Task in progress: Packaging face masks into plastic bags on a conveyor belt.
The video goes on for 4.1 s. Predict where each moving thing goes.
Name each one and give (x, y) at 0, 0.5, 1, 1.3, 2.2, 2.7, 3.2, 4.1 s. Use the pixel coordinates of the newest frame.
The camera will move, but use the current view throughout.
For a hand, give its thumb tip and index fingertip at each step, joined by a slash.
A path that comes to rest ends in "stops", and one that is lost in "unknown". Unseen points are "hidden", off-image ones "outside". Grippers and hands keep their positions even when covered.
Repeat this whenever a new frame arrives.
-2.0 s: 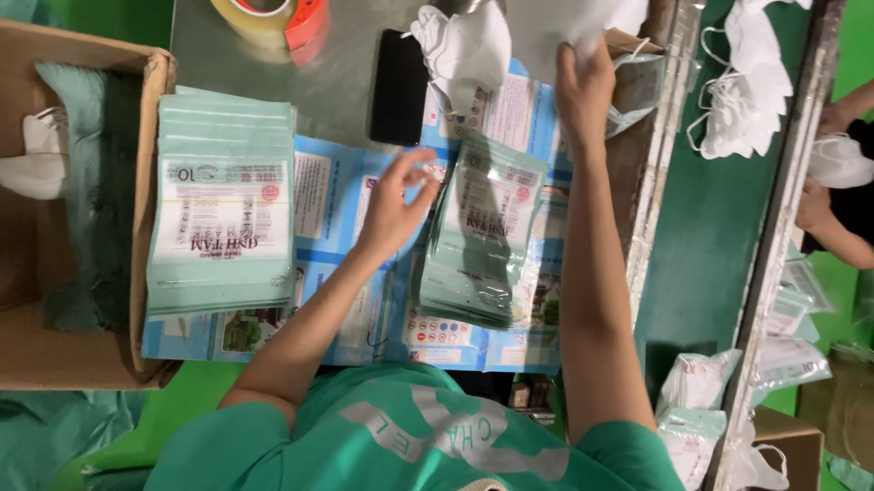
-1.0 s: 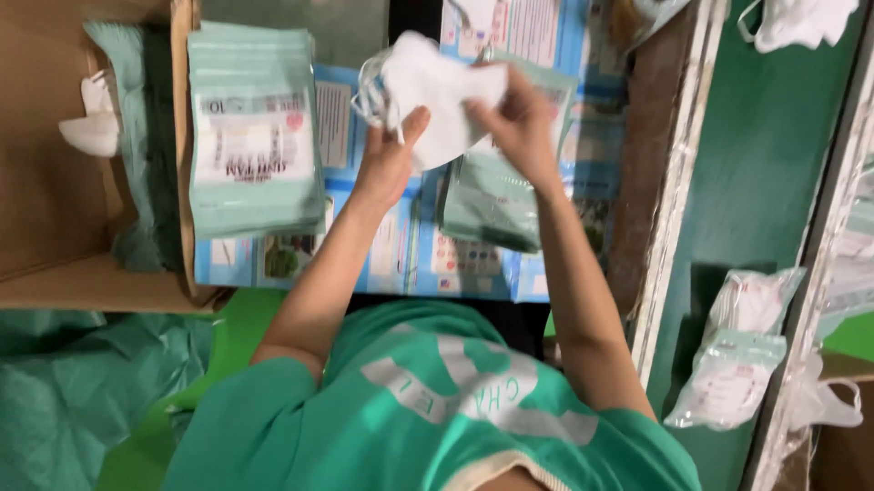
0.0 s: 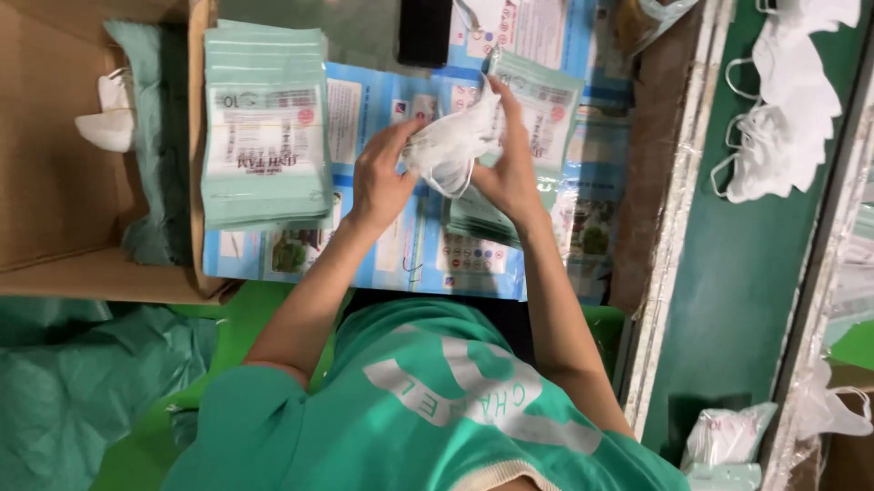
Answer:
stack of white face masks: (453, 140) (461, 124) (510, 123) (444, 88) (420, 109) (591, 104) (588, 161) (668, 203)
green and clear printed plastic bag: (530, 136) (530, 136) (530, 136) (530, 136) (530, 136) (530, 136) (555, 79) (702, 137)
left hand: (430, 156)/(421, 118) (399, 123)/(402, 113) (327, 44)/(374, 27) (384, 58)/(420, 40) (433, 144)/(431, 113) (482, 132)/(478, 101) (543, 137)/(545, 133) (640, 189)/(631, 121)
right hand: (458, 147)/(492, 96) (469, 133)/(474, 115) (521, 135)/(529, 119) (457, 146)/(481, 94) (427, 155)/(457, 72) (606, 115)/(598, 105) (628, 158)/(616, 151) (697, 198)/(718, 188)

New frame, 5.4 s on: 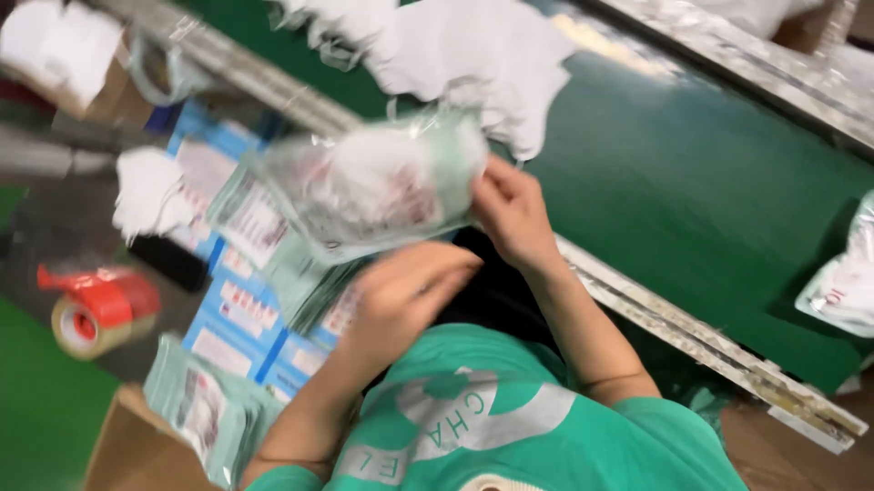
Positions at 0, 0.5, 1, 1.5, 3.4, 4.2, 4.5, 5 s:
stack of white face masks: (382, 177) (457, 188) (529, 252) (526, 240) (595, 142) hidden hidden hidden
green and clear printed plastic bag: (371, 184) (490, 206) (535, 240) (524, 236) (592, 143) hidden hidden hidden
small bunch of white face masks: (153, 188) (153, 188) (153, 188) (153, 188) (193, 175) (198, 302) (192, 303) (178, 275)
small bunch of white face masks: (153, 205) (153, 205) (153, 205) (153, 205) (209, 179) (174, 188) (212, 191) (178, 203)
left hand: (459, 266)/(459, 252) (589, 230)/(598, 214) (498, 201)/(496, 189) (465, 226)/(462, 218) unknown
right hand: (476, 178)/(459, 162) (526, 253)/(529, 253) (600, 176)/(600, 178) (594, 169)/(595, 174) (261, 168)/(241, 159) (243, 156)/(235, 152) (238, 153)/(240, 151) (228, 181)/(203, 159)

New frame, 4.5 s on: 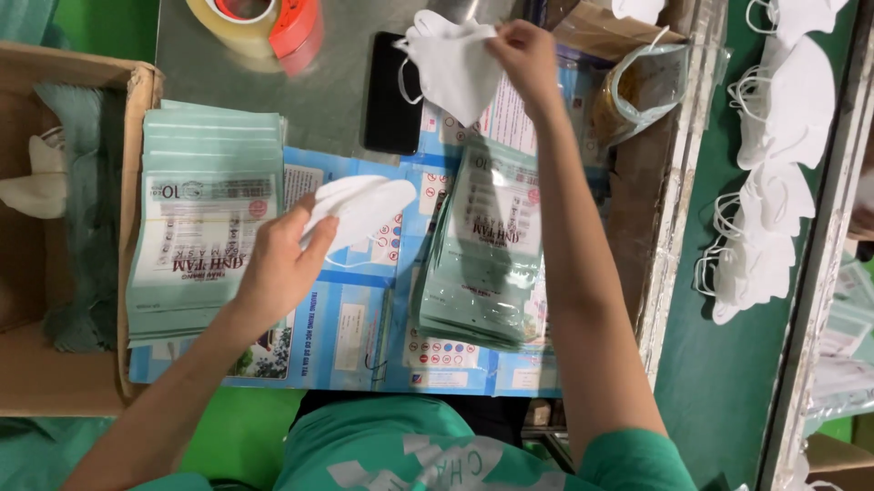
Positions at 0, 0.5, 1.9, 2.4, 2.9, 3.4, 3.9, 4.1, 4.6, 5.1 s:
small bunch of white face masks: (358, 209) (461, 270) hidden hidden hidden hidden hidden hidden hidden hidden
small bunch of white face masks: (455, 65) (467, 93) hidden hidden hidden hidden hidden hidden hidden hidden
stack of white face masks: (758, 243) (758, 243) (758, 243) (758, 243) (758, 243) (801, 343) outside outside outside (629, 326)
green and clear printed plastic bag: (485, 243) (485, 243) (485, 243) (485, 243) (485, 243) (485, 243) (485, 243) (485, 243) (485, 243) (544, 217)
left hand: (335, 226)/(339, 207) (411, 237)/(411, 219) outside outside (771, 460)/(830, 463) (760, 430)/(850, 406) outside outside outside (553, 278)/(561, 278)
right hand: (492, 39)/(495, 40) (486, 88)/(505, 48) unknown

